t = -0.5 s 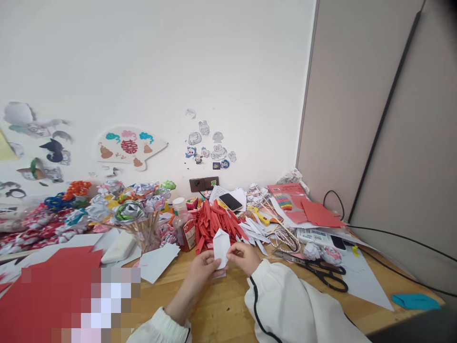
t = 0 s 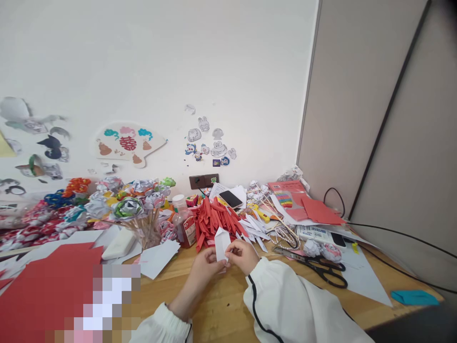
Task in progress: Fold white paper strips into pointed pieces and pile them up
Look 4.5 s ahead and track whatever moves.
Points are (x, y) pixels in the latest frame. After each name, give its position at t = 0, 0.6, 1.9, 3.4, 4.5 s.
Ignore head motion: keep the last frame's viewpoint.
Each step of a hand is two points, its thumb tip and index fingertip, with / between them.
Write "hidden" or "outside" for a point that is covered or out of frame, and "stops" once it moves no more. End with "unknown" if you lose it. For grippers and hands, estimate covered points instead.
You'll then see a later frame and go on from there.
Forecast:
white paper folded into a pointed piece: (222, 244) (224, 243) (222, 241) (221, 242) (225, 253)
left hand: (230, 260)/(226, 254) (227, 263)/(221, 236) (226, 253)/(221, 250) (219, 246)/(214, 235) (216, 247)/(215, 248)
right hand: (228, 254)/(226, 254) (231, 250)/(230, 244) (228, 253)/(227, 248) (228, 257)/(227, 236) (234, 246)/(233, 244)

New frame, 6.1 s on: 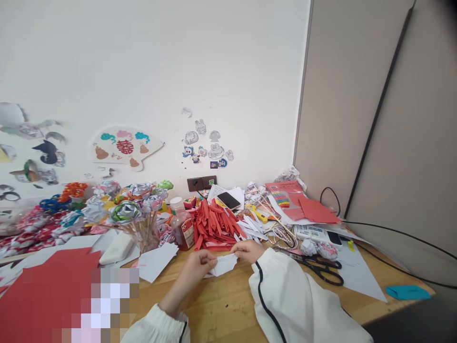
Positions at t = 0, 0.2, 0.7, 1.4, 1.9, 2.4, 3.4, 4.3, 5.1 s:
white paper folded into a pointed piece: (224, 265) (224, 265) (224, 271) (226, 268) (223, 249) (223, 251) (224, 256) stops
left hand: (220, 261)/(217, 264) (220, 260)/(217, 264) (223, 265)/(222, 271) (223, 253)/(218, 256) (218, 251)/(214, 251) (216, 251)/(217, 246) (217, 252)/(217, 253) (223, 258)/(222, 260) (219, 259)/(219, 257)
right hand: (233, 255)/(228, 256) (233, 256)/(229, 256) (230, 257)/(227, 260) (225, 254)/(222, 252) (229, 249)/(230, 248) (232, 249)/(229, 244) (232, 249)/(227, 250) (230, 258)/(227, 259) (229, 256)/(228, 257)

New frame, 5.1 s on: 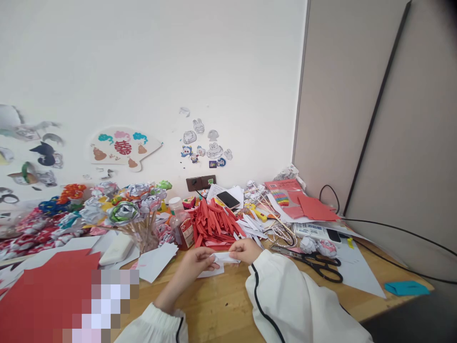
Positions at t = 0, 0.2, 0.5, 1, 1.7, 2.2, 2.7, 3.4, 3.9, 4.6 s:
right hand: (229, 255)/(228, 256) (229, 255)/(228, 257) (228, 258)/(227, 259) (230, 254)/(225, 249) (228, 256)/(225, 252) (229, 256)/(226, 251) (225, 253)/(227, 257) (226, 249)/(227, 253) (224, 265)/(220, 254) (228, 254)/(227, 258)

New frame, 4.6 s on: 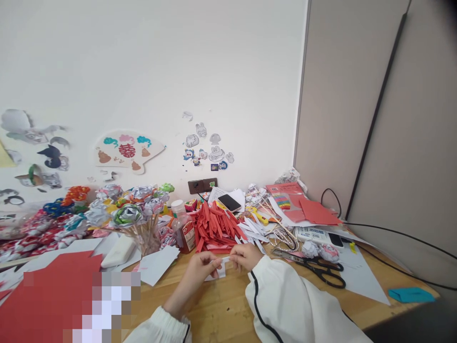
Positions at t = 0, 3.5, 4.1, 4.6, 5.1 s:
white paper folded into a pointed piece: (225, 259) (230, 266) (227, 258) (228, 260) (248, 230)
left hand: (223, 259)/(220, 267) (220, 264)/(224, 267) (217, 258)/(221, 260) (219, 257)/(221, 249) (215, 278)/(218, 271)

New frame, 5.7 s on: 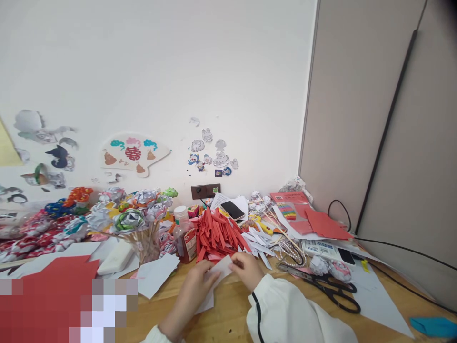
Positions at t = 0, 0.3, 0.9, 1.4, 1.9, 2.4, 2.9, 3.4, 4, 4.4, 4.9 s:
white rectangular paper strip: (221, 270) (223, 266) (225, 266) (226, 270) (225, 272) (227, 272) (228, 270) (236, 261) (230, 264) (227, 268) (225, 277)
left hand: (219, 274)/(219, 272) (221, 282)/(221, 258) (224, 276)/(226, 270) (227, 275)/(226, 275) (228, 274)/(225, 277) (229, 279)/(226, 278) (229, 287)/(229, 277) (227, 279)/(224, 272) (230, 272)/(230, 275) (228, 268)/(228, 270) (227, 273)/(229, 277)
right hand: (231, 266)/(230, 266) (235, 258)/(233, 255) (233, 261)/(233, 258) (233, 259)/(235, 258) (230, 264)/(232, 262) (227, 275)/(229, 269) (231, 264)/(232, 264) (244, 247)/(246, 252) (236, 256)/(232, 258) (235, 255)/(231, 260) (232, 259)/(228, 265)

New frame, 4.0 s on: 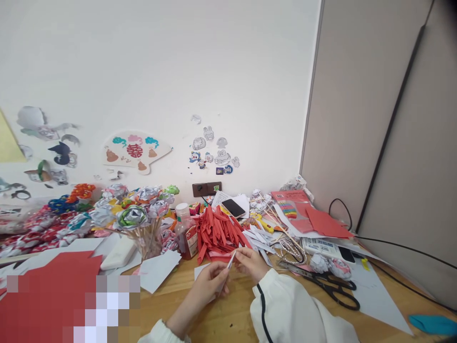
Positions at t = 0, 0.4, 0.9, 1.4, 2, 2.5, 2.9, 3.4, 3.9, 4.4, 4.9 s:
white rectangular paper strip: (231, 261) (228, 265) (226, 274) (227, 279) (226, 282) (225, 284) (224, 285) (225, 283) (225, 283) (232, 291) (232, 294)
left hand: (231, 268)/(231, 272) (229, 265)/(229, 266) (229, 269)/(230, 274) (229, 268)/(230, 278) (230, 269)/(231, 275) (229, 267)/(231, 278) (229, 267)/(228, 280) (228, 267)/(226, 280) (228, 265)/(228, 277) (227, 262)/(233, 272) (231, 269)/(231, 279)
right hand: (237, 253)/(233, 255) (237, 252)/(232, 257) (233, 256)/(229, 262) (232, 258)/(230, 262) (234, 259)/(230, 263) (231, 263)/(232, 265) (229, 264)/(231, 264) (229, 263)/(228, 262) (229, 263)/(228, 262) (230, 266)/(225, 265) (231, 267)/(225, 265)

